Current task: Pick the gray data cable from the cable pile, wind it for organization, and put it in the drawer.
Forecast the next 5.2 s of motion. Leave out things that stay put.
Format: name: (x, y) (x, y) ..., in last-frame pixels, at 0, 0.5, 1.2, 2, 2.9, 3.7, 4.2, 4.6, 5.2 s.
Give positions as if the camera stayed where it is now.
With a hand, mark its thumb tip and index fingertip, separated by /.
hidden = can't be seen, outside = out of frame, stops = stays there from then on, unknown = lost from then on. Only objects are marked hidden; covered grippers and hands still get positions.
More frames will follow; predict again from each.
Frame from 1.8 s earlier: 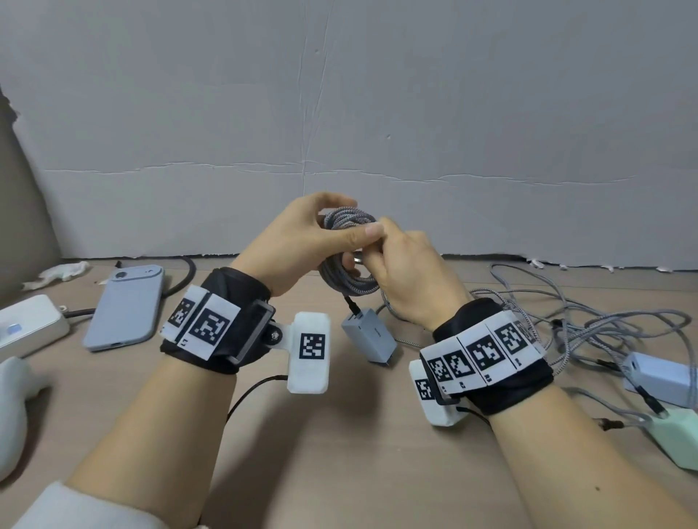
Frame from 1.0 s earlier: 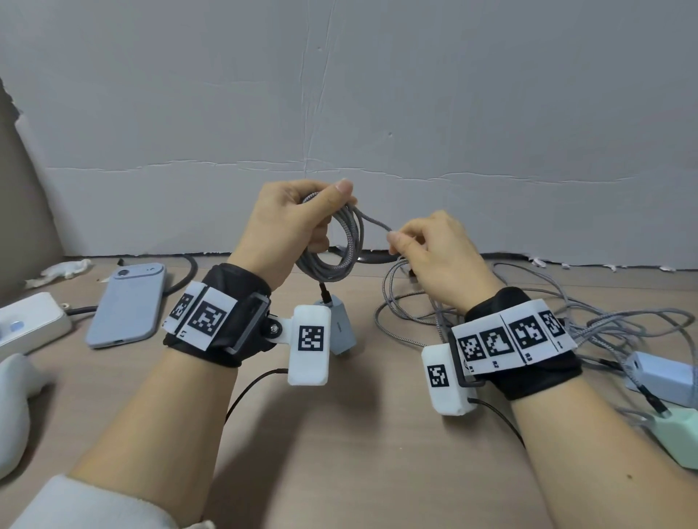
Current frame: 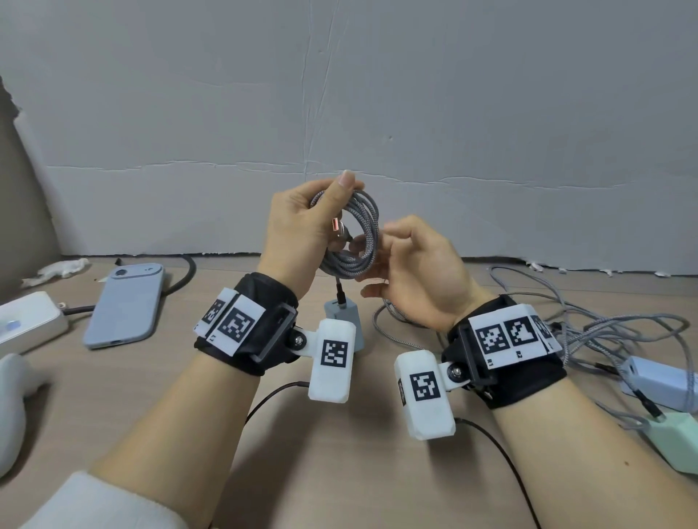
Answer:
coiled gray cable with blue charger: (353, 238) (356, 244) (351, 243) (359, 242) (360, 247) (359, 241) (349, 239) (341, 236) (358, 223)
left hand: (346, 175)/(360, 190) (354, 182)/(364, 203) (339, 177)/(353, 204) (350, 174)/(363, 204) (360, 198)/(367, 211) (352, 197)/(363, 205) (342, 190)/(354, 218) (318, 187)/(331, 215) (351, 205)/(355, 188)
right hand: (378, 230)/(351, 250) (360, 219)/(367, 252) (403, 212)/(421, 204) (359, 228)/(345, 241) (350, 246)/(348, 241) (362, 224)/(384, 189) (359, 221)/(359, 220) (361, 221)/(359, 224) (399, 212)/(384, 207)

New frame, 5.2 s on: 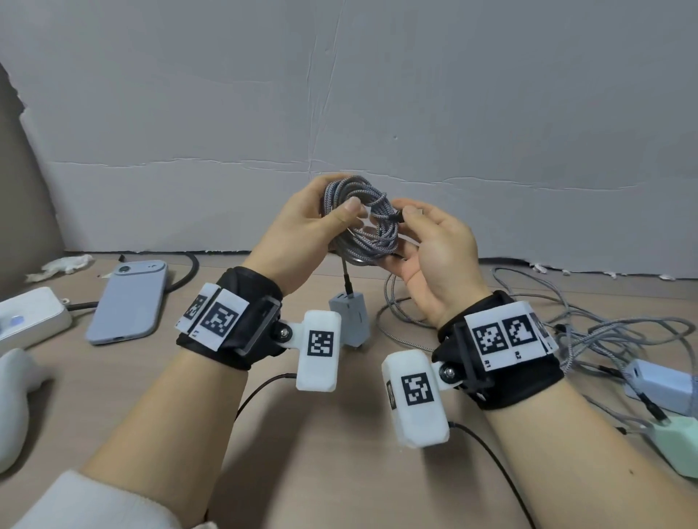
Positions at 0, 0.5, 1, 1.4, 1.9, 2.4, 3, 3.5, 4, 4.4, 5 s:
coiled gray cable with blue charger: (362, 222) (391, 177) (664, 188) hidden hidden hidden hidden outside outside outside hidden
left hand: (356, 204)/(359, 187) (380, 158)/(400, 126) (629, 148)/(662, 111) unknown
right hand: (404, 212)/(388, 207) (456, 186)/(405, 193) outside/(640, 251) unknown

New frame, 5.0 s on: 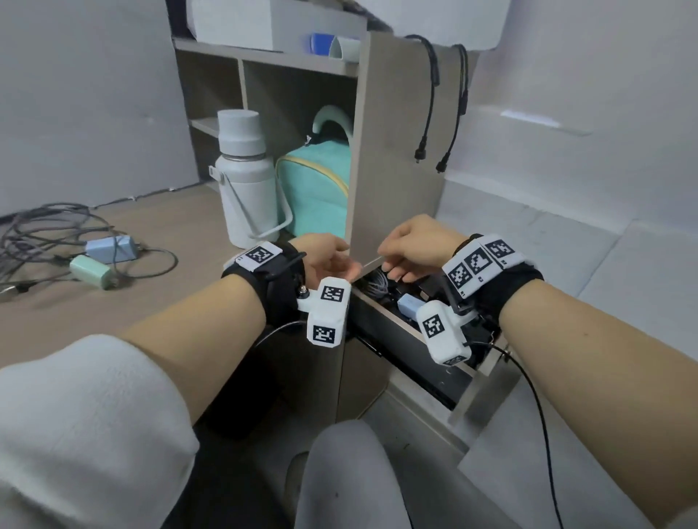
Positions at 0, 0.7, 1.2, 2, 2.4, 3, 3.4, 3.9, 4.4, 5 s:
gray cable with green charger: (89, 272) (89, 272) (42, 251) outside outside outside outside outside outside outside
loose gray cable with blue charger: (82, 242) (82, 242) (32, 261) outside outside outside outside outside outside outside
left hand: (343, 248)/(348, 262) outside/(2, 236) outside outside outside outside outside outside outside outside
right hand: (380, 251)/(382, 255) (77, 249)/(87, 237) (26, 266)/(39, 192) outside/(14, 193) outside outside outside outside outside outside

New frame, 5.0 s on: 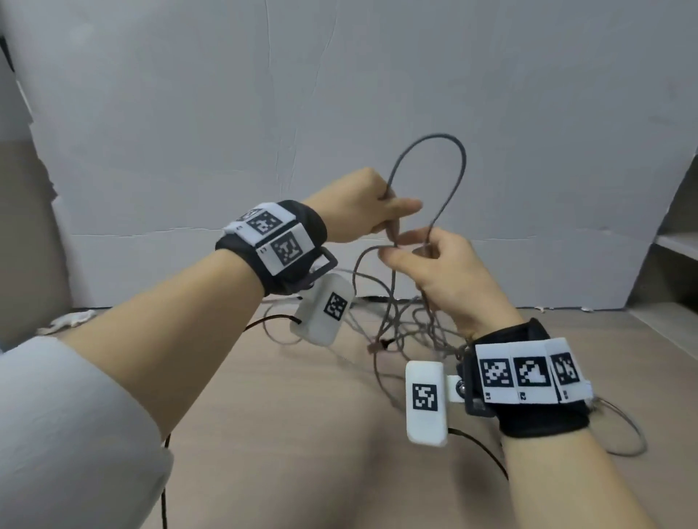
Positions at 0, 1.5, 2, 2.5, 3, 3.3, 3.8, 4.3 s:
gray cable with green charger: (401, 284) (375, 335) (364, 343) (383, 344) (478, 368) (457, 371) (462, 369) (564, 299)
loose gray cable with blue charger: (398, 333) (346, 346) (320, 343) (362, 368) (362, 368) (362, 368) (404, 378) (521, 393)
left hand: (419, 200)/(390, 236) (359, 144)/(378, 164) (241, 163)/(261, 177) (373, 272)/(354, 263) (501, 323)/(494, 306) (459, 273)/(461, 282) (392, 298)/(369, 287) (499, 365)/(499, 365)
right hand: (384, 246)/(396, 241) (400, 281)/(404, 267) (454, 271)/(446, 262) (430, 261)/(418, 233) (490, 246)/(462, 214) (511, 266)/(518, 264) (509, 345)/(495, 358) (577, 260)/(551, 255)

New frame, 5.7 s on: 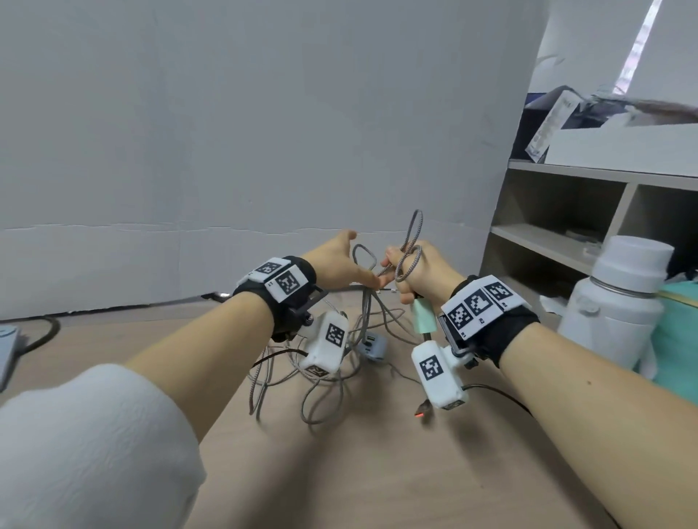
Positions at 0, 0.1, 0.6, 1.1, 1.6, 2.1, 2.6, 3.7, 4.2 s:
gray cable with green charger: (412, 278) (414, 279) (420, 278) (419, 280) (419, 281) (383, 278) (395, 277) (342, 238) (353, 239)
loose gray cable with blue charger: (354, 347) (356, 348) (356, 342) (350, 341) (343, 352) (352, 351) (350, 355) (387, 366) (388, 368)
left hand: (379, 284)/(355, 237) (373, 286)/(356, 249) (357, 271)/(362, 256) (335, 247)/(346, 225) (352, 256)/(338, 265) (387, 224)/(378, 233) (374, 223)/(370, 278) (331, 184)/(335, 192) (338, 182)/(341, 189)
right hand: (387, 247)/(383, 265) (390, 250)/(386, 267) (420, 269)/(408, 267) (413, 278)/(403, 284) (417, 270)/(402, 278) (387, 292)/(388, 288) (391, 288)/(388, 295) (459, 318)/(415, 290) (487, 371)/(486, 380)

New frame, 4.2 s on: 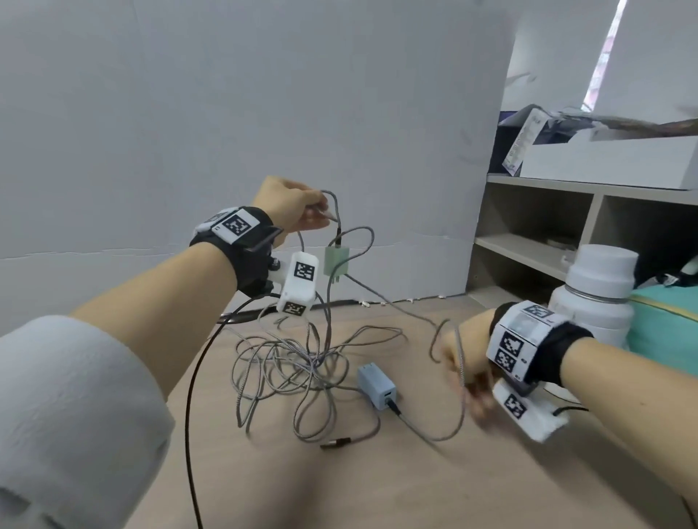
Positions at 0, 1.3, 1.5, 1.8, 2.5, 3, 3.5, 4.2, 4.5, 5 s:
gray cable with green charger: (336, 257) (355, 251) (366, 270) (383, 269) (415, 250) (369, 227) (371, 246) (357, 263) (367, 266) (419, 242)
loose gray cable with blue charger: (374, 382) (365, 382) (365, 382) (365, 382) (360, 381) (345, 345) (343, 359) (341, 368) (346, 375) (354, 366)
left hand: (319, 204)/(322, 211) (361, 177)/(362, 190) (376, 189)/(378, 201) (368, 190)/(366, 169) (335, 335)/(333, 340) (326, 156)/(329, 171) (320, 221)/(341, 228) (346, 201)/(335, 212) (355, 231)/(353, 248) (247, 351)/(243, 356)
right hand: (470, 381)/(470, 390) (335, 212)/(359, 183) (339, 232)/(345, 211) (367, 207)/(364, 217) (411, 177)/(404, 187) (347, 186)/(377, 200) (340, 231)/(358, 238) (329, 245)/(344, 249) (345, 244)/(350, 247) (436, 202)/(435, 202)

